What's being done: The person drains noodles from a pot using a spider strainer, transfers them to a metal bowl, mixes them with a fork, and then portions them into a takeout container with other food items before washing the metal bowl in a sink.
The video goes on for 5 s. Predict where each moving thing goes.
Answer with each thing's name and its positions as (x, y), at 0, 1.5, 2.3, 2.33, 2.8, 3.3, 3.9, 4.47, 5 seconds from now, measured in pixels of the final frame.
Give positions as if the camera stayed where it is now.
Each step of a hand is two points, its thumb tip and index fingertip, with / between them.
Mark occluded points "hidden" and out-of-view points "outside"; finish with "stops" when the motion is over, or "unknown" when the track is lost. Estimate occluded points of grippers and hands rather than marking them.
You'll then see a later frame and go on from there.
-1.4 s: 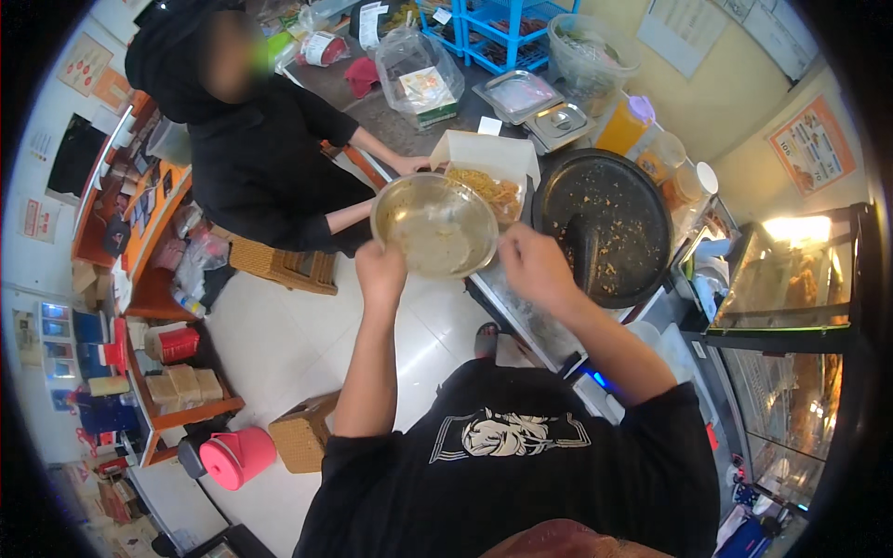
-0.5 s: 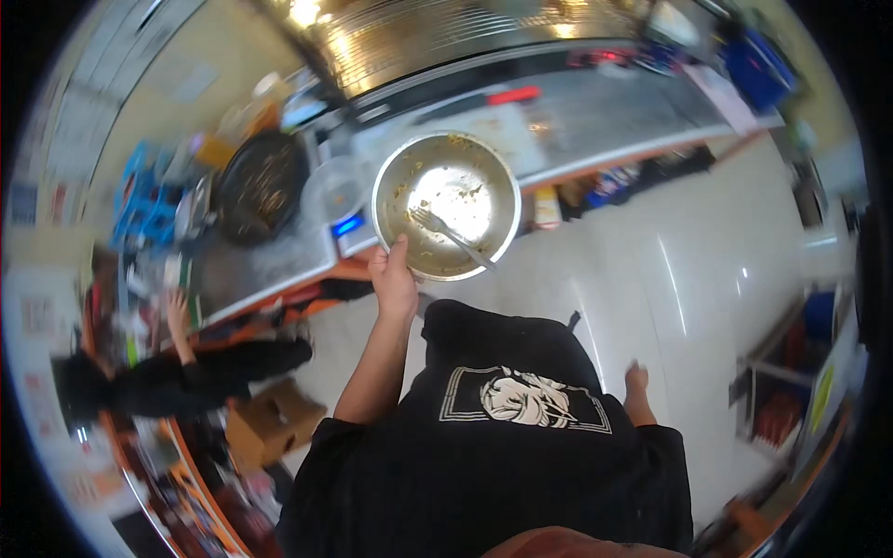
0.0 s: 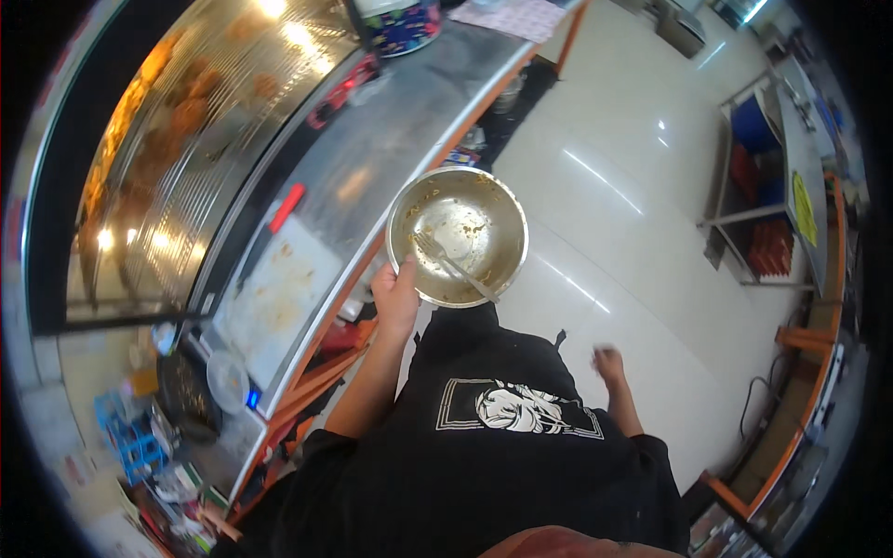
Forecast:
stainless steel mixing bowl: (456, 236) (673, 3) outside outside outside outside outside outside outside
metal fork: (453, 266) outside outside outside outside outside outside outside outside
left hand: (408, 262)/(419, 269) outside outside outside outside outside outside outside outside
right hand: (598, 351)/(598, 356) outside outside outside outside outside outside outside outside

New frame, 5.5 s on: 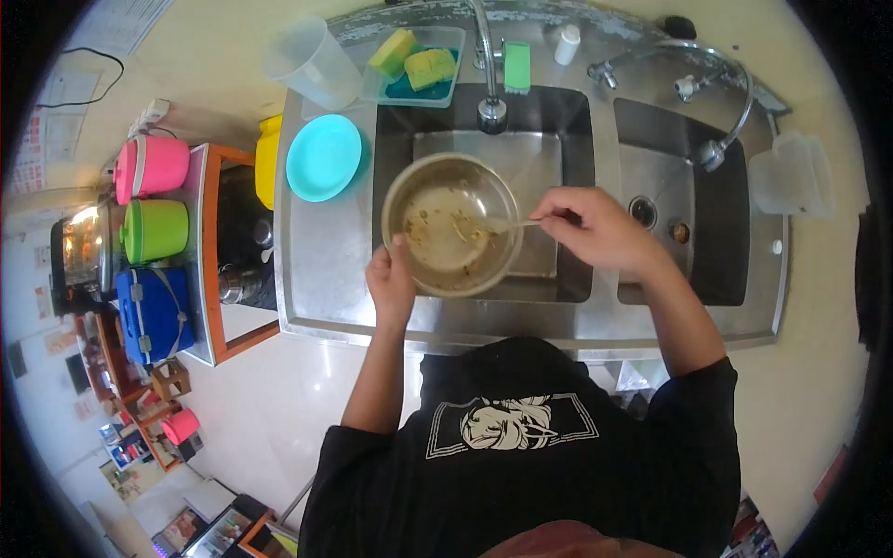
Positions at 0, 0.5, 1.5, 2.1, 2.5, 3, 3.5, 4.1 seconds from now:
stainless steel mixing bowl: (452, 225) (463, 238) (492, 224) (483, 213) (477, 217) stops
metal fork: (505, 225) (574, 421) (503, 221) (493, 222) (493, 222) (493, 222) (493, 222) hidden
left hand: (398, 237)/(416, 249) (432, 242)/(434, 254) (471, 237)/(466, 250) (489, 221)/(498, 234) (493, 172)/(510, 174) (512, 159)/(523, 167) (431, 179)/(431, 195) (479, 161)/(493, 171)
right hand: (546, 227)/(538, 225) (626, 353)/(605, 353) (524, 242)/(531, 238) (499, 65)/(497, 49) (511, 185)/(510, 181) (508, 152)/(496, 159) (473, 106)/(471, 95) (477, 181)/(488, 173)

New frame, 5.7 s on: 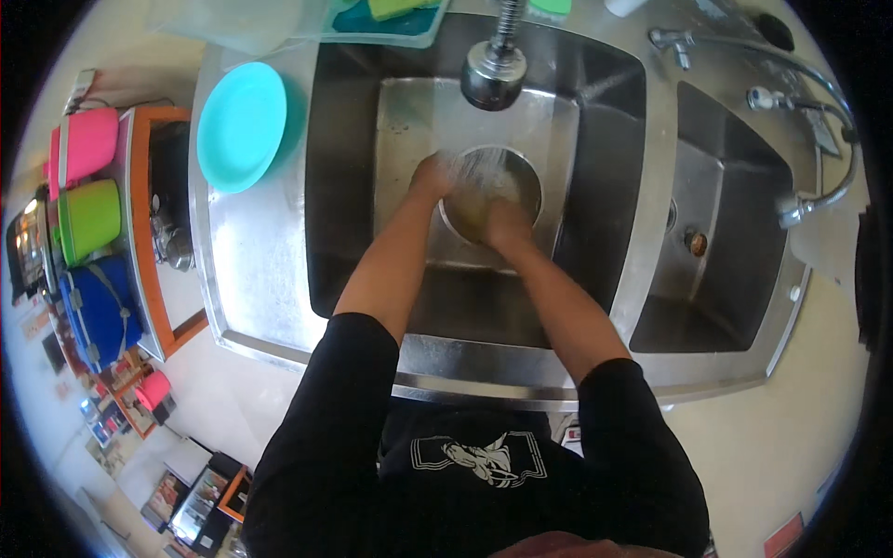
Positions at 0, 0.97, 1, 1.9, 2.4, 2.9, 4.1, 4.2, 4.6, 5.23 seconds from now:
stainless steel mixing bowl: (490, 195) (475, 181) (472, 179) (393, 198) (361, 243) (372, 202) (349, 228) (340, 220) (403, 228) (400, 183)
yellow-green sponge: (399, 7) (399, 7) (399, 7) (399, 7) (343, 92) (291, 211) (419, 124) (449, 203) (353, 155) (292, 123)
left hand: (455, 165)/(445, 161) (434, 177)/(432, 175) (430, 176)/(429, 173) (380, 245)/(376, 236) (316, 280)/(321, 283) (278, 237)/(307, 202) (259, 199)/(272, 160) (267, 191)/(282, 155) (302, 192)/(317, 154) (280, 164)/(286, 117)
right hand: (494, 213)/(495, 212) (515, 241)/(510, 224) (507, 248)/(502, 232) (421, 146)/(431, 138) outside (302, 220)/(306, 200) (455, 198)/(420, 170) (456, 242)/(439, 218) (324, 188)/(344, 151) (282, 115)/(286, 69)

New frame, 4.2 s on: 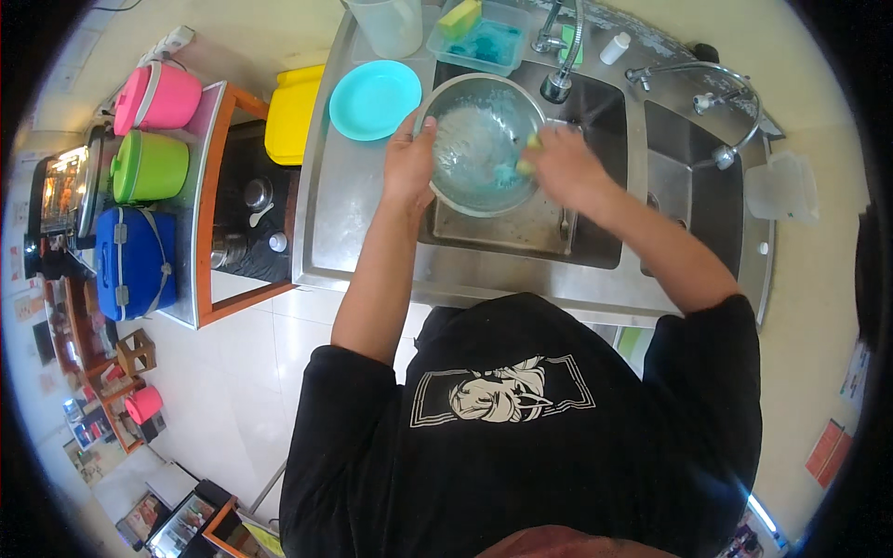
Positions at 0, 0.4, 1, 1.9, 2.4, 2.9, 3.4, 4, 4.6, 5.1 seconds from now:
stainless steel mixing bowl: (480, 145) (519, 149) (521, 124) (495, 101) (518, 134) (513, 92) (493, 99) (521, 166) (519, 151) (487, 145)
yellow-green sponge: (529, 155) (479, 120) (479, 82) (444, 129) (496, 62) (553, 113) (451, 129) (558, 160) (526, 125) (548, 147)
left hand: (435, 121)/(437, 109) (464, 123)/(466, 111) (462, 102)/(449, 88) (425, 89)/(446, 87) (457, 103)/(458, 92) (469, 103)/(497, 66) (446, 90)/(447, 75) (483, 99)/(478, 100) (488, 121)/(499, 148) (415, 134)/(445, 128)
right hand: (536, 173)/(525, 161) (464, 132)/(474, 117) (479, 76)/(485, 58) (452, 139)/(439, 117) (526, 87)/(505, 77) (558, 130)/(549, 113) (484, 146)/(472, 125) (539, 163)/(548, 164) (527, 153)/(530, 129) (524, 186)/(528, 169)

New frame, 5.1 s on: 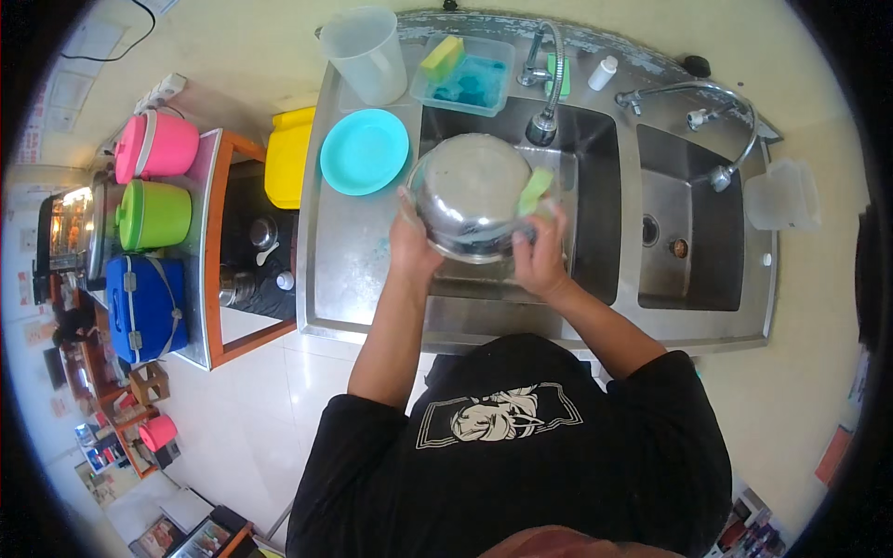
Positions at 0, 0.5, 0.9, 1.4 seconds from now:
stainless steel mixing bowl: (473, 197) (505, 213) (525, 224) (526, 205)
yellow-green sponge: (534, 193) (508, 155) (594, 199) (595, 238)
left hand: (401, 190)/(432, 179) (496, 237)/(482, 243) (516, 275)/(494, 255) (495, 229)/(487, 202)
right hand: (511, 236)/(513, 220) (525, 148)/(510, 147) (578, 218)/(576, 196) (583, 218)/(584, 193)

